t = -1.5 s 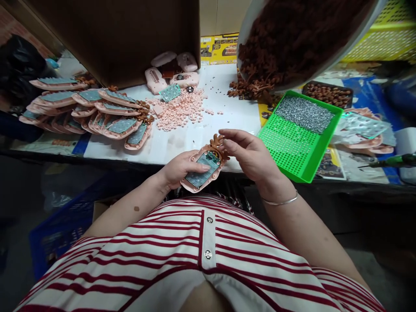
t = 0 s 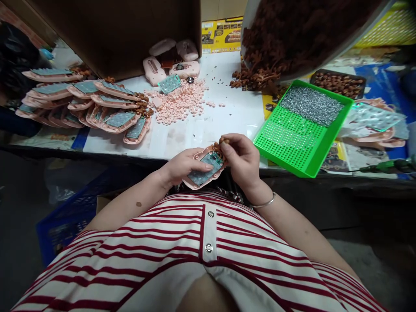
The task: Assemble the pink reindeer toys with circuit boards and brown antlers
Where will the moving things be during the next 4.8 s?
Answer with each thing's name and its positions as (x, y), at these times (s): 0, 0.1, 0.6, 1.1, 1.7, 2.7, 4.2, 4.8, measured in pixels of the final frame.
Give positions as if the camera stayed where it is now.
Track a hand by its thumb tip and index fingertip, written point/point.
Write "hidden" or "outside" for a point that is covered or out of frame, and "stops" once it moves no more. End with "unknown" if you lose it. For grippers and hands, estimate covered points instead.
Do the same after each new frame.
pink toy shell with circuit board: (205, 168) (204, 169) (207, 169) (205, 165) (206, 162) (203, 160) (202, 164) (188, 158)
brown plastic antlers: (222, 144) (219, 146) (222, 144) (217, 141) (222, 140) (214, 135) (213, 140) (202, 133)
left hand: (217, 170)/(216, 164) (217, 172)/(216, 166) (219, 172)/(219, 166) (217, 165)/(217, 160) (218, 164)/(218, 157) (215, 158)/(209, 147) (211, 164)/(216, 158) (197, 156)/(202, 148)
right hand: (221, 145)/(220, 141) (218, 147)/(217, 143) (220, 145)/(219, 143) (223, 148)/(223, 149) (226, 139)/(225, 130) (213, 150)/(211, 145) (221, 148)/(222, 148) (212, 156)/(209, 134)

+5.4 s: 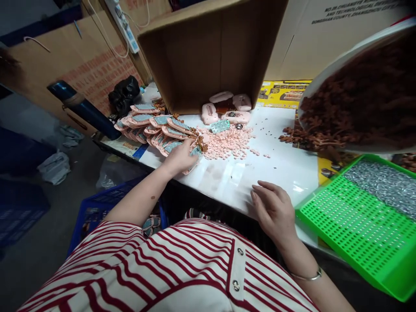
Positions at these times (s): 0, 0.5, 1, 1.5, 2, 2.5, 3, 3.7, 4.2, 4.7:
pink toy shell: (209, 114) (212, 112) (213, 104) (234, 67) (269, 173) (222, 181) (214, 181) (227, 182) (236, 192) (236, 197)
green circuit board with keypad: hidden hidden hidden (229, 118) (237, 143) (244, 168) (237, 167) (266, 221) (248, 222) (252, 236)
small round speaker: hidden hidden hidden (240, 126) (246, 154) (251, 181) (242, 178) (268, 190) (266, 199) (257, 191)
left hand: (195, 154)/(194, 140) (212, 118)/(211, 111) (218, 99)/(213, 95) (253, 67)/(235, 63) (258, 175)/(254, 156) (229, 175)/(238, 176) (220, 177)/(227, 175) (223, 211)/(249, 180) (248, 211)/(264, 188) (251, 208)/(263, 192)
right hand: (253, 195)/(251, 188) (252, 195)/(247, 190) (255, 195)/(249, 192) (257, 189)/(252, 185) (285, 190)/(285, 184) (252, 198)/(243, 189) (237, 181)/(244, 180) (256, 198)/(264, 181) (257, 204)/(259, 192) (247, 190)/(264, 190)

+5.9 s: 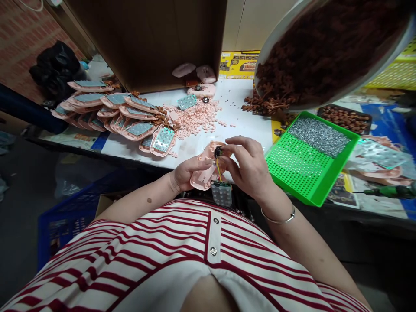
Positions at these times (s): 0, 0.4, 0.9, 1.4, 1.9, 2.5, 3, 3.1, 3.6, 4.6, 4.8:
pink toy shell: (206, 166) (209, 166) (211, 168) (204, 161) (206, 172) (209, 175) stops
green circuit board with keypad: (222, 194) (223, 189) (226, 186) (219, 177) (237, 162) (233, 153) (232, 151) (235, 151) (239, 156) (235, 154) (233, 155)
small round speaker: (218, 152) (220, 151) (216, 152) (206, 145) (212, 156) (214, 159) stops
left hand: (215, 162)/(226, 156) (219, 167)/(225, 155) (213, 144)/(228, 150) (216, 144)/(213, 145) (218, 155)/(218, 157) (221, 167)/(222, 162) (224, 168)/(224, 165) (225, 169)/(225, 166) (222, 172)/(224, 167) (221, 165)/(222, 166) (220, 167)/(222, 165)
right hand: (223, 157)/(221, 149) (221, 155)/(220, 150) (221, 154)/(216, 150) (222, 172)/(221, 147) (239, 180)/(236, 156) (235, 155)/(230, 151) (240, 147)/(231, 155) (242, 146)/(237, 149) (235, 164)/(241, 154) (233, 147)/(239, 142) (232, 148)/(235, 146)

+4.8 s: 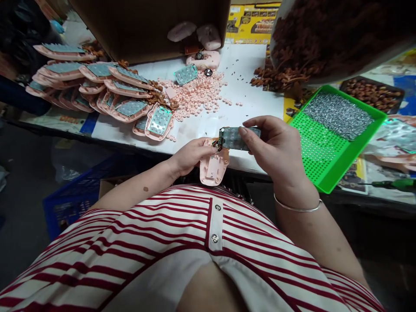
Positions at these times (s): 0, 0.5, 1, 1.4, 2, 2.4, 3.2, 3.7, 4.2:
pink toy shell: (214, 162) (215, 162) (212, 155) (211, 153) (211, 151) (211, 150) (212, 149) (211, 151) (210, 153)
green circuit board with keypad: (239, 138) (237, 142) (226, 152) (218, 153) (216, 153) (215, 153) (215, 150) (214, 152) (212, 153)
small round speaker: (216, 145) (215, 145) (212, 140) (211, 137) (210, 134) (210, 134) (212, 132) (211, 134) hidden
left hand: (222, 152)/(225, 150) (220, 156)/(222, 146) (219, 150)/(222, 137) (218, 146)/(220, 134) (217, 144)/(218, 131) (217, 142)/(218, 130) (219, 145)/(220, 138) (217, 146)/(217, 142) (217, 147)/(217, 145)
right hand: (238, 130)/(241, 127) (236, 136)/(238, 131) (229, 147)/(232, 143) (220, 152)/(228, 146) (218, 152)/(225, 147) (217, 152)/(224, 147) (216, 150)/(226, 146) (211, 164)/(218, 138) (206, 167)/(213, 139)

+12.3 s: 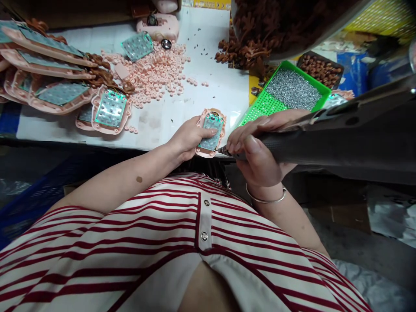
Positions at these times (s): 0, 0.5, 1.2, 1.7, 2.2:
pink toy shell: (210, 133) (207, 134) (163, 126) stops
green circuit board with keypad: (211, 133) (208, 134) (163, 126) stops
electric screwdriver: (318, 146) (356, 160) (391, 106) outside outside
brown plastic antlers: hidden hidden (220, 51) (228, 57) (209, 104)
left hand: (220, 134)/(221, 124) (216, 135)/(217, 128) (167, 122)/(177, 115) (171, 119)/(180, 113) (168, 122)/(176, 110)
right hand: (242, 140)/(259, 129) (325, 146)/(354, 118) (221, 58)/(222, 52) (218, 63)/(221, 61) (209, 77)/(214, 99)

